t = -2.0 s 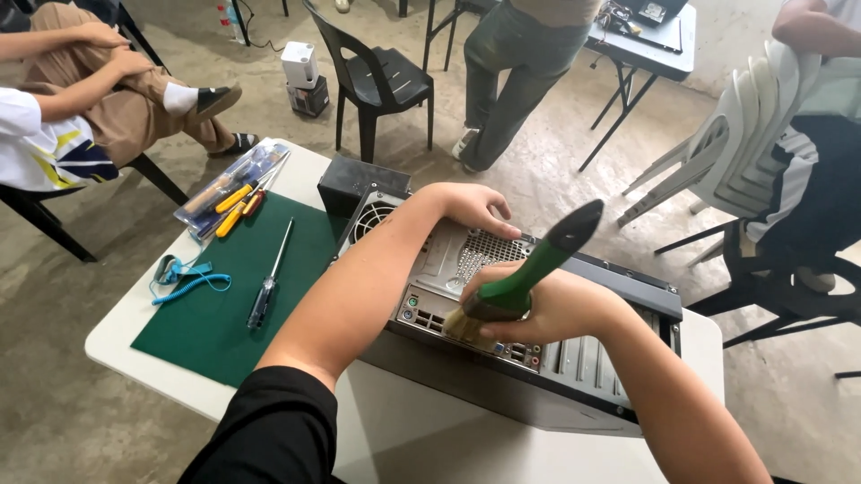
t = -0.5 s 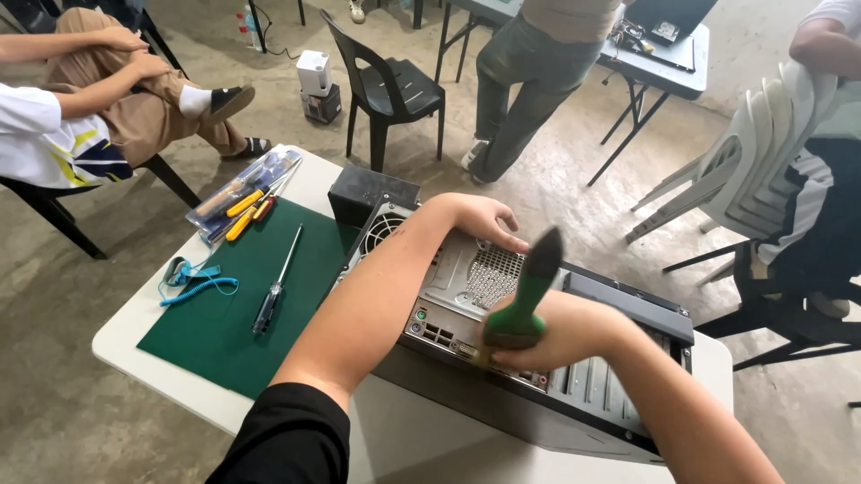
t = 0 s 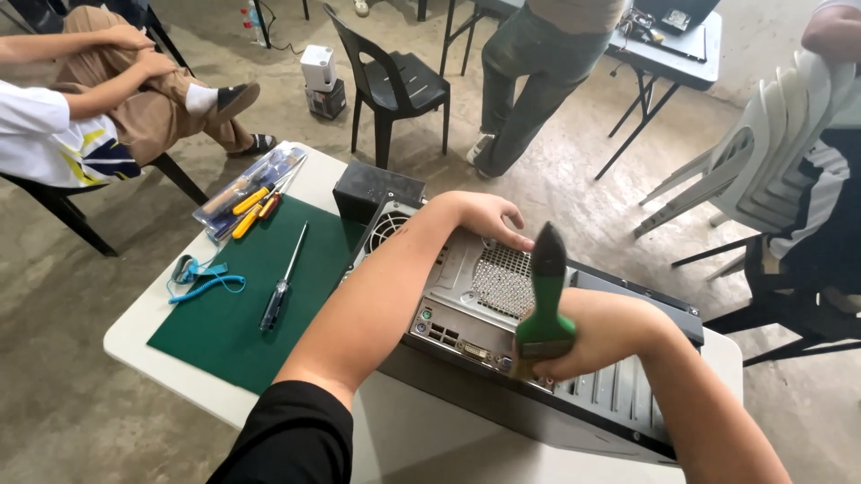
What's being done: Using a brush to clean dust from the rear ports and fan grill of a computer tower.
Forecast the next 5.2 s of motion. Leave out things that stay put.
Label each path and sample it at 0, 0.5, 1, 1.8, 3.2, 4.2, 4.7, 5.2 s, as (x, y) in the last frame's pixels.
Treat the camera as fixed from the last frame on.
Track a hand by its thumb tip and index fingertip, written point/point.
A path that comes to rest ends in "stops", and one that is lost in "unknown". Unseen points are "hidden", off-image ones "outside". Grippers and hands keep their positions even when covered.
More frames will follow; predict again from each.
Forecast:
green and black handled paintbrush: (545, 312) (523, 324) (522, 338) (533, 345) (512, 323) (552, 331) (544, 315) (545, 305)
right hand: (529, 384)/(517, 363) (464, 346)/(445, 323) (483, 346)/(474, 341) (512, 370)/(504, 365) (494, 352)/(491, 350) (483, 334)/(474, 309) (491, 338)/(479, 318) (492, 331)/(479, 309)

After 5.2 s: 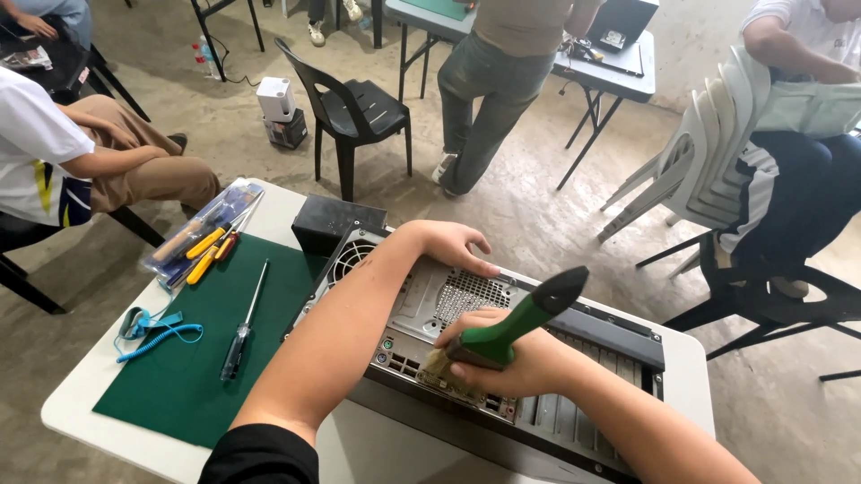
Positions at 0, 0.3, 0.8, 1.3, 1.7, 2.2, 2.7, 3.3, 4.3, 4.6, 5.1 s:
green and black handled paintbrush: (500, 335) (503, 351) (509, 348) (505, 354) (504, 353) (483, 373) (475, 360) (447, 289) (466, 342) (481, 349) (467, 338)
left hand: (504, 275)/(488, 252) (499, 273)/(488, 252) (499, 273)/(488, 253) (499, 273)/(487, 253) (499, 273)/(488, 253) (498, 271)/(487, 251) (459, 178)/(468, 175) (445, 180)/(453, 178) (443, 193)/(447, 195) (444, 194)/(447, 196) (444, 193)/(448, 188)
right hand: (450, 367)/(436, 345) (442, 377)/(430, 355) (447, 372)/(434, 350) (441, 381)/(425, 355) (468, 391)/(460, 386) (490, 427)/(481, 413) (470, 412)/(470, 402) (431, 288)/(420, 274) (446, 354)/(443, 327) (451, 352)/(471, 337) (433, 320)/(445, 318)

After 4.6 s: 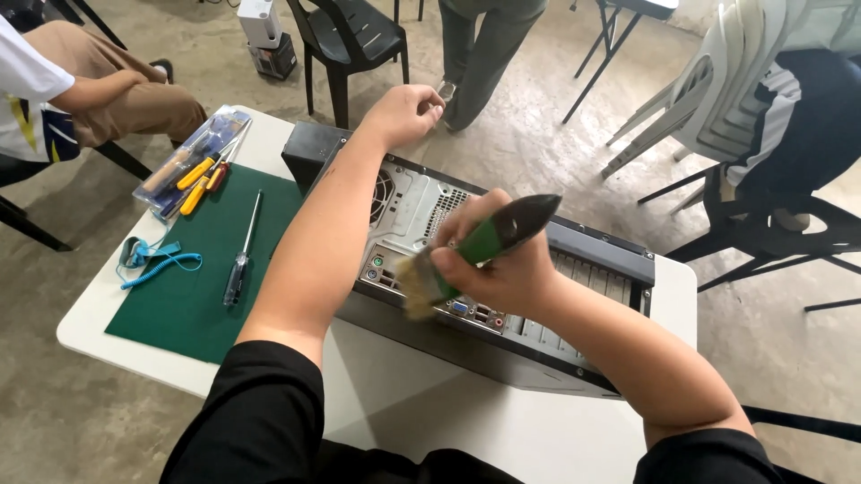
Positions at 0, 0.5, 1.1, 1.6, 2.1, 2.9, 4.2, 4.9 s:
green and black handled paintbrush: (471, 251) (458, 247) (428, 230) (397, 246) (396, 242) (383, 237) (422, 274) (467, 266)
left hand: (439, 110)/(443, 113) (440, 109)/(444, 104) (438, 110)/(443, 105) (440, 109)/(443, 105) (438, 110)/(443, 104) (443, 112)/(445, 109) (438, 115)/(443, 115) (319, 62)/(265, 62)
right hand: (440, 254)/(461, 240) (424, 228)/(437, 227) (411, 241)/(411, 188) (375, 272)/(382, 231) (384, 280)/(387, 246) (382, 275)/(387, 236) (415, 315)/(399, 303) (454, 308)/(431, 281)

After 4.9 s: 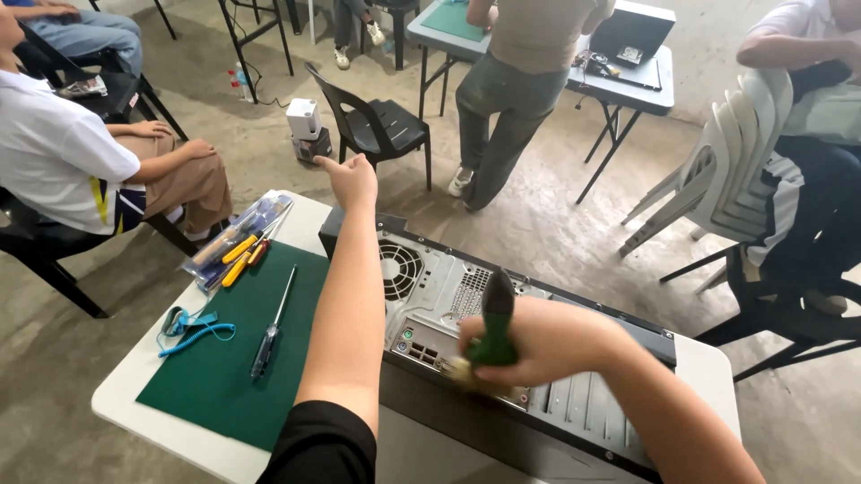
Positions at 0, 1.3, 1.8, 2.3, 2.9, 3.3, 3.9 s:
green and black handled paintbrush: (491, 339) (492, 345) (484, 358) (490, 340) (503, 338) (477, 342) (494, 323)
left hand: (361, 161)/(317, 161) (426, 205)/(413, 206) (428, 207)/(417, 210) (431, 207)/(423, 213) stops
right hand: (480, 379)/(457, 352) (455, 376)/(445, 358) (483, 407)/(462, 390) (447, 366)/(436, 350) (462, 363)/(451, 351) (456, 376)/(445, 354) (439, 341)/(429, 319)

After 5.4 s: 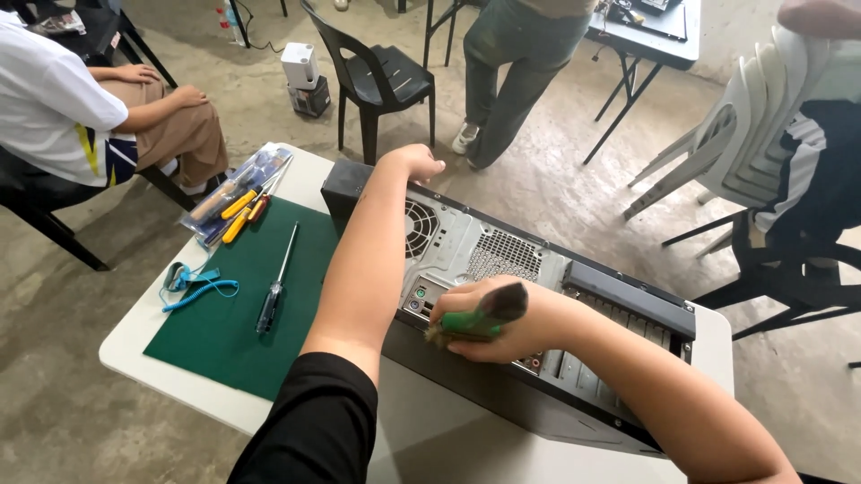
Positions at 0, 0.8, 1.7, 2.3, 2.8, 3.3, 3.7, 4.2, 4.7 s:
green and black handled paintbrush: (474, 319) (477, 303) (478, 306) (466, 302) (476, 314) (478, 322) (478, 287) (458, 291) (461, 286)
left hand: (443, 165)/(433, 168) (440, 166)/(430, 169) (439, 165)/(430, 171) (437, 166)/(428, 170) (438, 165)/(428, 170) (437, 164)/(427, 171) (439, 166)/(426, 172) (438, 169)/(426, 177) (400, 116)/(359, 90)
right hand: (449, 352)/(434, 328) (456, 328)/(435, 304) (461, 339)/(441, 319) (440, 333)/(439, 308) (449, 330)/(440, 318) (452, 335)/(437, 322) (462, 336)/(435, 306) (447, 337)/(435, 317) (449, 326)/(443, 313)

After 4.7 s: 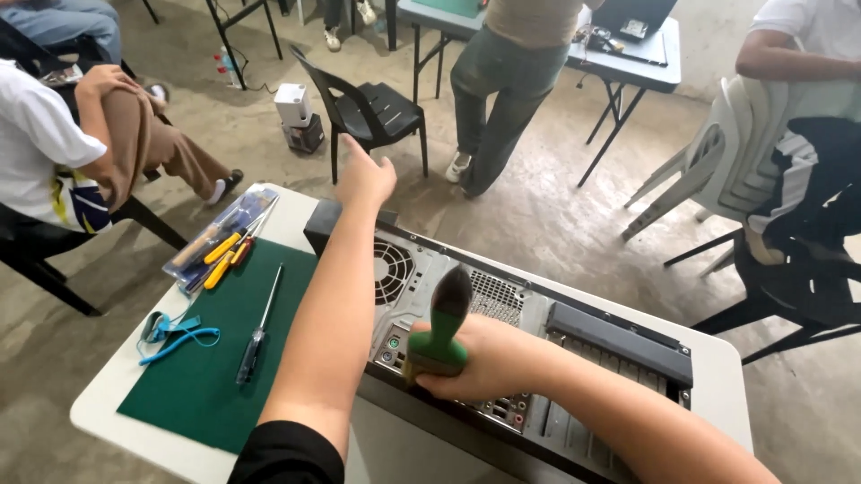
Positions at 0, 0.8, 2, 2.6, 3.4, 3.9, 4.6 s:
green and black handled paintbrush: (439, 336) (458, 360) (494, 329) (491, 336) (425, 319) (423, 329) (401, 327)
left hand: (380, 157)/(339, 133) (372, 173)/(319, 161) (380, 177)/(332, 167) (392, 183)/(352, 172) (392, 182)/(359, 169) (399, 186)/(374, 174) (403, 186)/(394, 194)
right hand: (426, 382)/(420, 367) (434, 414)/(429, 388) (509, 316)/(476, 278) (490, 317)/(500, 275) (393, 319)/(420, 280) (410, 322)/(423, 307) (377, 362)/(396, 336)

